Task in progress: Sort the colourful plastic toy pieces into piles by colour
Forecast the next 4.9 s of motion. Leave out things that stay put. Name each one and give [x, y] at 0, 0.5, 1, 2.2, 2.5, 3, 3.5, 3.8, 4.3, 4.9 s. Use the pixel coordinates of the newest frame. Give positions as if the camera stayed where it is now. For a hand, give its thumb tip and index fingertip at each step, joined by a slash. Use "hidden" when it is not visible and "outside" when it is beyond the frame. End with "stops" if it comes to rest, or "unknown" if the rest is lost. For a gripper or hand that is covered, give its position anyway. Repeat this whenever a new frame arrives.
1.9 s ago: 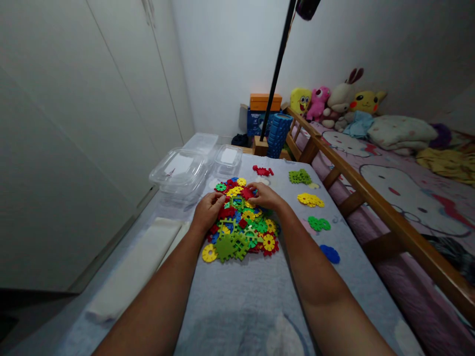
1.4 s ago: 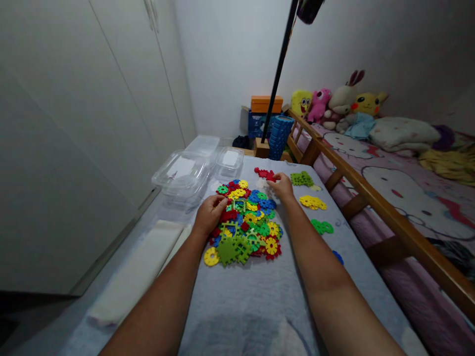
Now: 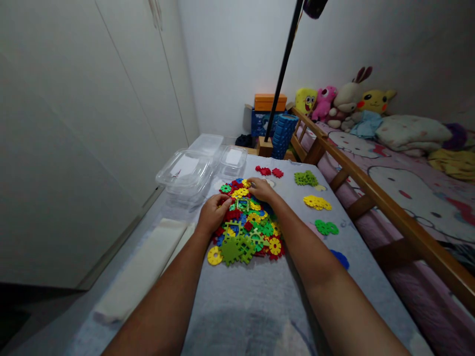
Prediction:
yellow plastic gear: [246, 183] [245, 185] [282, 186] [306, 201] stops
blue plastic gear: hidden hidden hidden [275, 205] [275, 206] [284, 211] [329, 244] [333, 256] stops
right hand: [250, 189]/[246, 184] [248, 187]/[244, 185] [286, 186]/[281, 186] [274, 209]/[269, 200] [274, 211]/[270, 205] [286, 207]/[282, 210] [330, 237]/[329, 241] [333, 249]/[332, 252] [296, 231]/[293, 232] [277, 209]/[273, 202]

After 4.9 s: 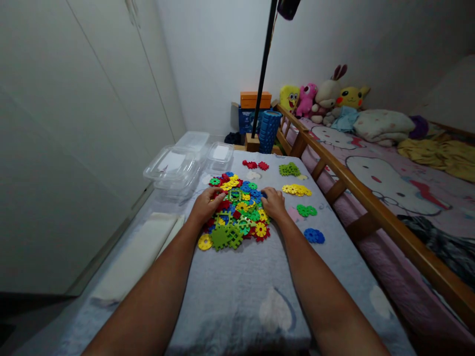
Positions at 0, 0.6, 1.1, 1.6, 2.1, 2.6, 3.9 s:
blue plastic gear: [263, 195] [265, 197] [265, 196] [270, 198] [310, 221] [308, 232] [306, 230]
left hand: [224, 194]/[224, 192] [228, 180]/[223, 174] [239, 183]/[233, 182] [237, 186]/[232, 183] [237, 236]/[232, 205] [239, 231]/[232, 208] [237, 217]/[233, 203]
right hand: [262, 198]/[259, 193] [263, 199]/[262, 191] [264, 202]/[259, 194] [272, 196]/[269, 194] [308, 216]/[307, 215] [306, 225]/[304, 225] [256, 208]/[259, 207]

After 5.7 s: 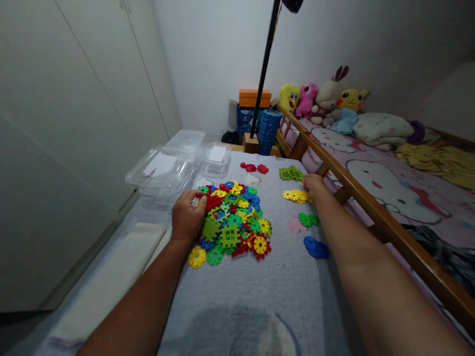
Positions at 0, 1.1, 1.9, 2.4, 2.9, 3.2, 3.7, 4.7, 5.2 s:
olive green toothed piece: hidden [251, 219] [285, 186] [302, 178] stops
small red toothed piece: hidden hidden hidden hidden hidden hidden [234, 213] [260, 170] [260, 170]

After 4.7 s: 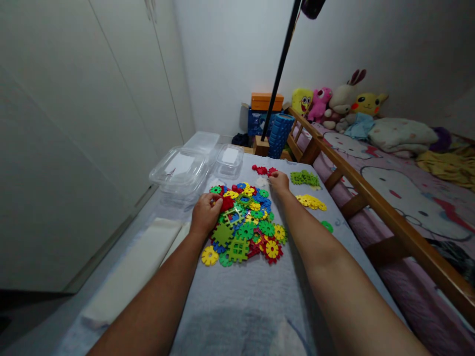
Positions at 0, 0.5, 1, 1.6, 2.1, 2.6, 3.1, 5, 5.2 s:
olive green toothed frame: hidden hidden [242, 204] [243, 203] [285, 168] [305, 175] hidden [300, 173] [301, 174]

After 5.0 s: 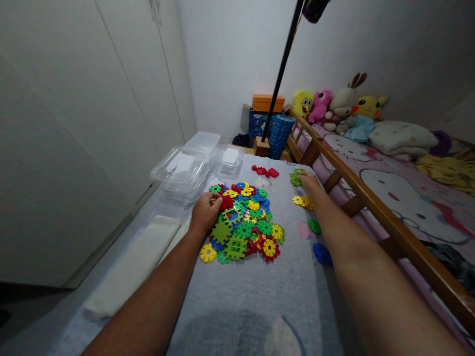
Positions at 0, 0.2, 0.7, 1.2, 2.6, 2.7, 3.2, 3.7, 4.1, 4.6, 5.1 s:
red toothed square: [226, 202] [226, 202] [224, 203] [235, 194] [272, 172] stops
red toothed piece: hidden hidden hidden hidden [226, 200] [226, 200] [225, 199] [245, 183] [277, 181] [272, 178] [267, 174]
left hand: [221, 198]/[222, 200] [221, 196]/[222, 198] [215, 191]/[221, 197] [216, 191]/[221, 197] [220, 194]/[222, 197] [218, 193]/[222, 197] [213, 190]/[220, 195] [215, 190]/[220, 197] [217, 191]/[221, 197] stops
right hand: [296, 178]/[298, 174] [293, 176]/[294, 172] [233, 208]/[229, 200] [242, 201]/[240, 192] [268, 183]/[266, 178] [267, 183]/[267, 179] [231, 203]/[221, 196] [245, 188]/[240, 183] [276, 185]/[275, 181] [274, 184]/[272, 180] [272, 189]/[270, 178]

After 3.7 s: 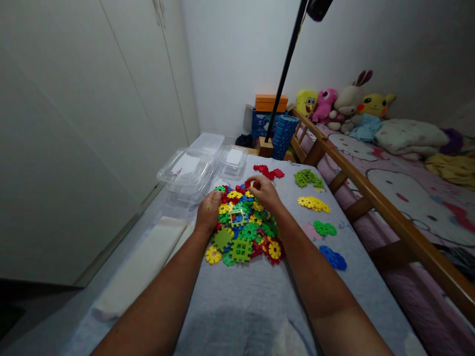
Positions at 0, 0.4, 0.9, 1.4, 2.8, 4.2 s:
red toothed piece: [249, 184] [281, 182] [276, 179] [271, 175] stops
right hand: [249, 189]/[245, 184] [281, 186]/[279, 182] [279, 185]/[276, 181] [276, 190]/[274, 179] [278, 186]/[275, 185] [261, 189]/[257, 184]

